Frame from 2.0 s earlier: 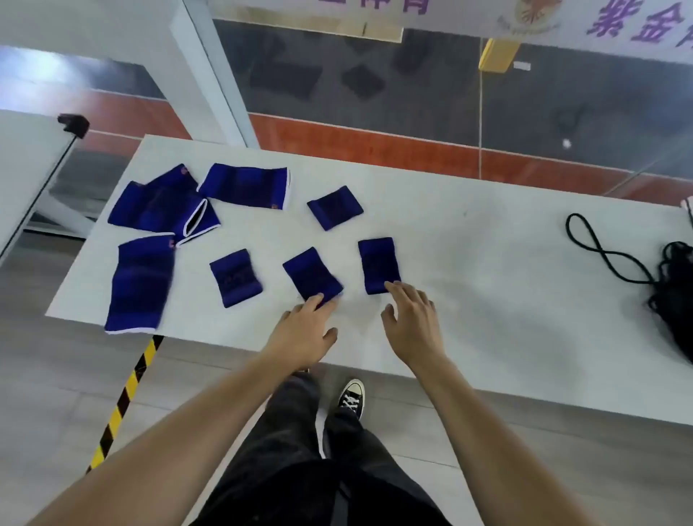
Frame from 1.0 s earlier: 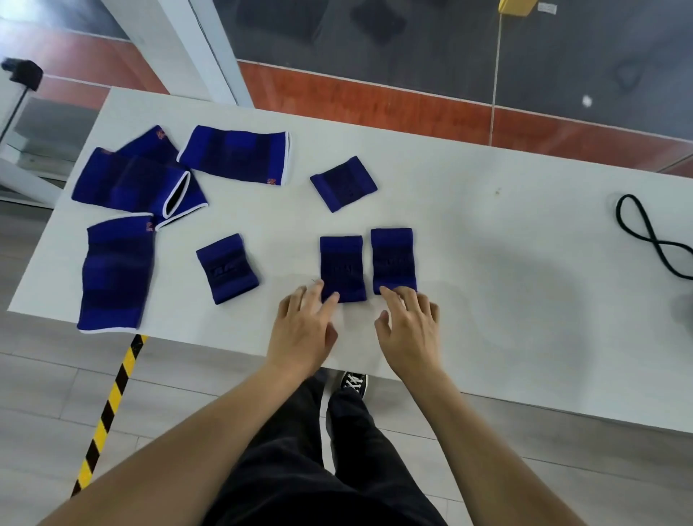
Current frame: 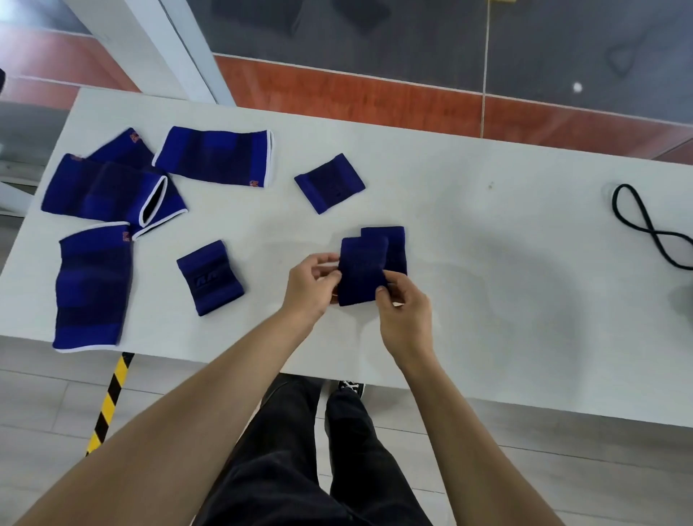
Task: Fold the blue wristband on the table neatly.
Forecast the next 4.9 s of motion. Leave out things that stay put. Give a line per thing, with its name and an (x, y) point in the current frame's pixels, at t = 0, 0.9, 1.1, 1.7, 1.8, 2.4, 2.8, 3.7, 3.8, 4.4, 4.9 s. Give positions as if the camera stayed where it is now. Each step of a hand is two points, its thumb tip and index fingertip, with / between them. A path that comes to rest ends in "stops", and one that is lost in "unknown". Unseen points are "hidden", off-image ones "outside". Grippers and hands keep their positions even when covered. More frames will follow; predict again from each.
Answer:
small blue wristband: (362, 270) (383, 262) (387, 262) (387, 258) (387, 258) (386, 258) (382, 262) (373, 267) (376, 269) (376, 278) (378, 276)
small blue wristband: (393, 247) hidden hidden hidden hidden hidden hidden (373, 290) (374, 287) (376, 282) (379, 279)
left hand: (335, 272)/(338, 259) (365, 273)/(364, 257) (364, 271)/(367, 253) (366, 284)/(364, 266) (367, 282)/(365, 266) (361, 299)/(366, 276) (357, 298)/(363, 274) (361, 292)/(360, 280) (362, 288)/(359, 283) (359, 269)/(350, 289) (361, 283)/(370, 258)
right hand: (384, 287)/(378, 272) (408, 278)/(408, 279) (403, 285)/(409, 261) (395, 275)/(402, 247) (395, 275)/(401, 247) (402, 311)/(399, 281) (404, 314)/(412, 272) (388, 312)/(389, 287) (389, 303)/(390, 289) (397, 280)/(395, 297) (395, 275)/(399, 290)

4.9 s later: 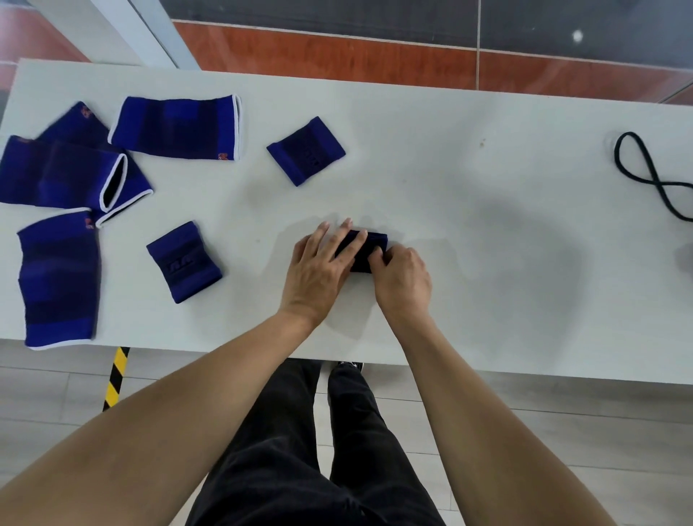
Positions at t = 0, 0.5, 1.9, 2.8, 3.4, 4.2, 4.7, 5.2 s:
small blue wristband: (364, 249) (361, 246) (405, 215) stops
small blue wristband: (365, 253) (361, 249) (406, 217) stops
small blue wristband: (306, 151) (306, 151) (290, 230) (261, 231) stops
small blue wristband: (184, 261) (184, 261) (184, 261) (216, 282) (230, 285) (248, 273) (293, 231) (295, 234)
left hand: (346, 258)/(354, 230) (349, 257)/(354, 223) (319, 291)/(310, 250) (208, 327)/(205, 305) (192, 296)/(188, 266) (219, 274)/(228, 256) (265, 233)/(270, 214) (263, 253)/(265, 244)
right hand: (381, 247)/(387, 263) (373, 256)/(375, 228) (327, 266)/(327, 241) (231, 287)/(216, 261) (243, 295)/(252, 269) (262, 290)/(266, 280) (314, 243)/(315, 231) (317, 244)/(327, 235)

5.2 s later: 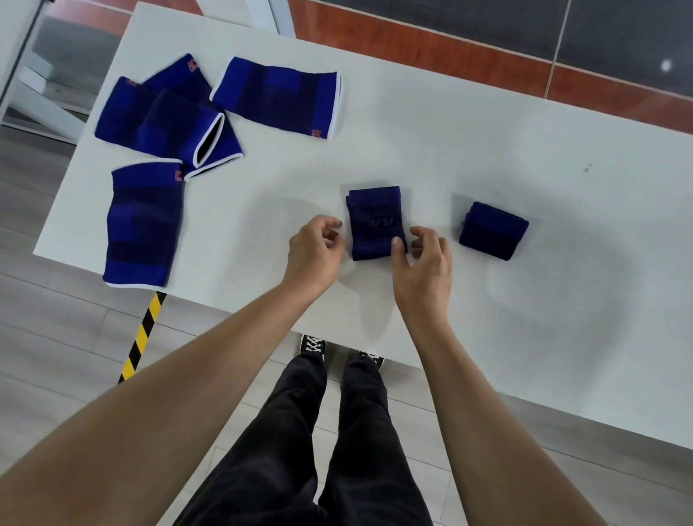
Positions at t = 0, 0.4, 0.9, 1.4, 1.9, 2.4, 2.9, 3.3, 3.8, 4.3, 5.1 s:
small blue wristband: (374, 192) (372, 193) (378, 201) (374, 234) (370, 266) (376, 261) (379, 259) (386, 257) (374, 257) (393, 236) (425, 202)
small blue wristband: (376, 226) (375, 225) (373, 231) (370, 240) (367, 237) (375, 247) (378, 253) (385, 252) (373, 254) (392, 234) (424, 199)
left hand: (341, 238)/(343, 230) (353, 249)/(351, 239) (351, 248)/(346, 240) (350, 241)/(344, 242) (336, 254)/(345, 240) (355, 261)/(351, 259) (364, 245)/(351, 269) (366, 253)/(372, 233) (356, 269)/(374, 238) (372, 244)/(394, 212) (397, 183)/(405, 152)
right hand: (399, 241)/(408, 234) (397, 247)/(405, 232) (397, 247)/(404, 234) (393, 261)/(392, 242) (388, 279)/(386, 249) (395, 261)/(396, 271) (403, 254)/(402, 265) (399, 253)/(405, 263) (398, 259)/(398, 245) (417, 240)/(423, 217) (449, 206)/(458, 180)

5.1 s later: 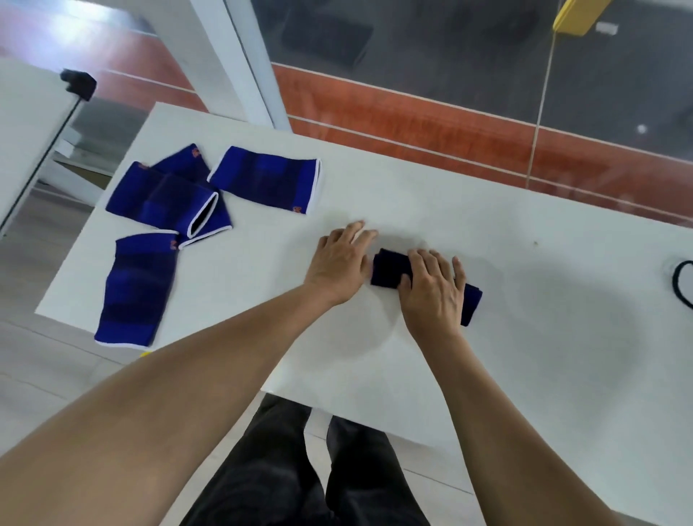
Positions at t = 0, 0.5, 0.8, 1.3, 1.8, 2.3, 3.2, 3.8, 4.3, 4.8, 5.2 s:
blue sleeve with white trim: (264, 180) (269, 185) (293, 224) (283, 244) (291, 239) (291, 239) (291, 239) (291, 239) (291, 239) hidden hidden
blue sleeve with white trim: (137, 290) (137, 290) (137, 290) (137, 290) (148, 293) (164, 306) (184, 307) (228, 268) (280, 243) stops
left hand: (363, 256)/(371, 229) (299, 254)/(301, 229) (264, 299)/(282, 275) (211, 324)/(225, 287) (143, 357)/(157, 320) (128, 368)/(151, 349) (122, 309)/(123, 285) (167, 219)/(164, 206) (251, 181)/(255, 178) (262, 188)/(264, 187) (255, 239)/(264, 225)
right hand: (409, 276)/(417, 254) (360, 270)/(365, 245) (314, 281)/(321, 252) (283, 316)/(293, 284) (243, 333)/(246, 302) (193, 334)/(193, 302) (217, 326)/(219, 281) (256, 279)/(264, 281) (302, 271)/(307, 273) (302, 281)/(306, 281) (292, 279)/(299, 250)

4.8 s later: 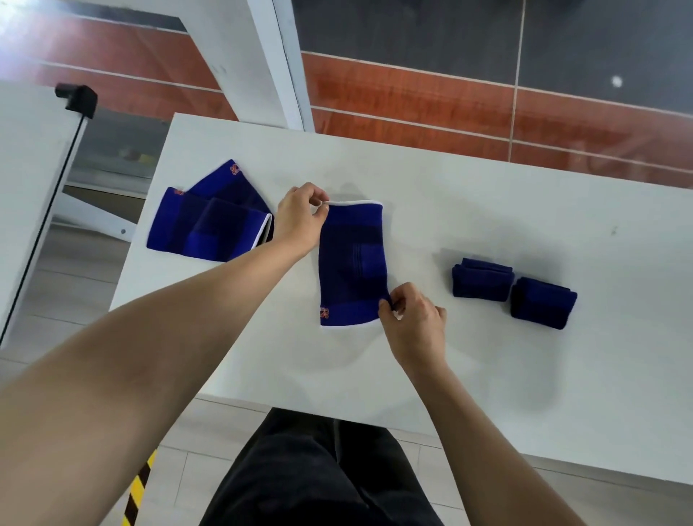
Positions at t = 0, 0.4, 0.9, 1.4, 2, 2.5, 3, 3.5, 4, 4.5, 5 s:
blue sleeve with white trim: hidden hidden hidden hidden (355, 315) (367, 307) (369, 290) (368, 289) (370, 285) (370, 287) (414, 241)
blue sleeve with white trim: (353, 264) (353, 262) (354, 264) (354, 275) (355, 277) (365, 271) (372, 274) (370, 274) (370, 272) (370, 275) (416, 233)
left hand: (324, 204)/(325, 202) (330, 263)/(336, 246) (326, 301)/(334, 269) (319, 305)/(325, 294) (303, 324)/(321, 310) (332, 308)/(338, 295) (333, 283)/(329, 299) (337, 282)/(329, 283) (359, 295)/(366, 260) (356, 297)/(354, 263) (343, 263)/(346, 228)
right hand: (388, 303)/(393, 303) (375, 302)/(377, 269) (387, 308)/(381, 275) (398, 328)/(382, 296) (380, 326)/(378, 314) (385, 321)/(388, 305) (400, 284)/(399, 299) (401, 271)/(400, 296) (392, 286)/(395, 258) (390, 291)/(397, 258) (418, 279)/(424, 247)

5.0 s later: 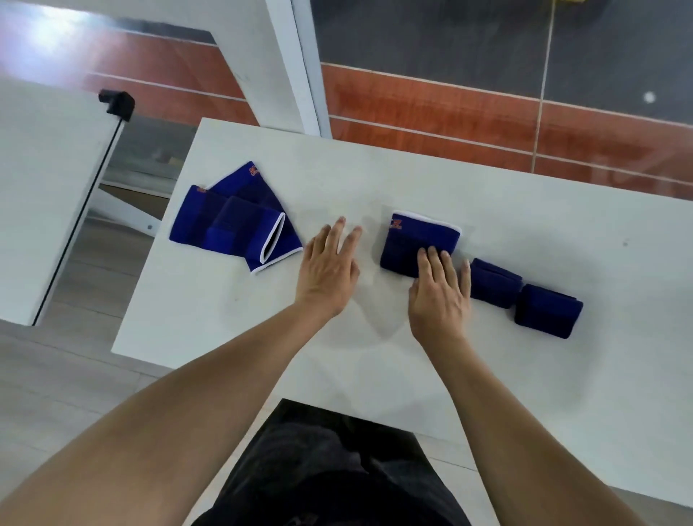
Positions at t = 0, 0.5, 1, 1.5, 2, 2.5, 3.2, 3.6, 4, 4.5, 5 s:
blue sleeve with white trim: (227, 226) (223, 230) (204, 237) (227, 253) (181, 244) (180, 249) (213, 265) (210, 292) (217, 296) (251, 291) (317, 259)
blue sleeve with white trim: (250, 190) (250, 190) (261, 233) (291, 247) (319, 276) (314, 284) (323, 255) (324, 258) (324, 258) (324, 258) hidden
left hand: (348, 262)/(353, 229) (270, 288)/(268, 256) (240, 315)/(228, 272) (255, 306)/(259, 281) (218, 302)/(216, 267) (278, 315)/(280, 287) (239, 325)/(236, 304) (187, 321)/(193, 302) (178, 292)/(174, 265) (204, 254)/(204, 252) (290, 200)/(295, 202)
right hand: (421, 282)/(428, 251) (327, 279)/(321, 244) (287, 300)/(281, 263) (309, 311)/(302, 282) (293, 318)/(303, 293) (322, 327)/(328, 303) (298, 307)/(299, 274) (252, 318)/(253, 298) (261, 325)/(274, 278) (303, 303)/(307, 301) (360, 293)/(363, 303)

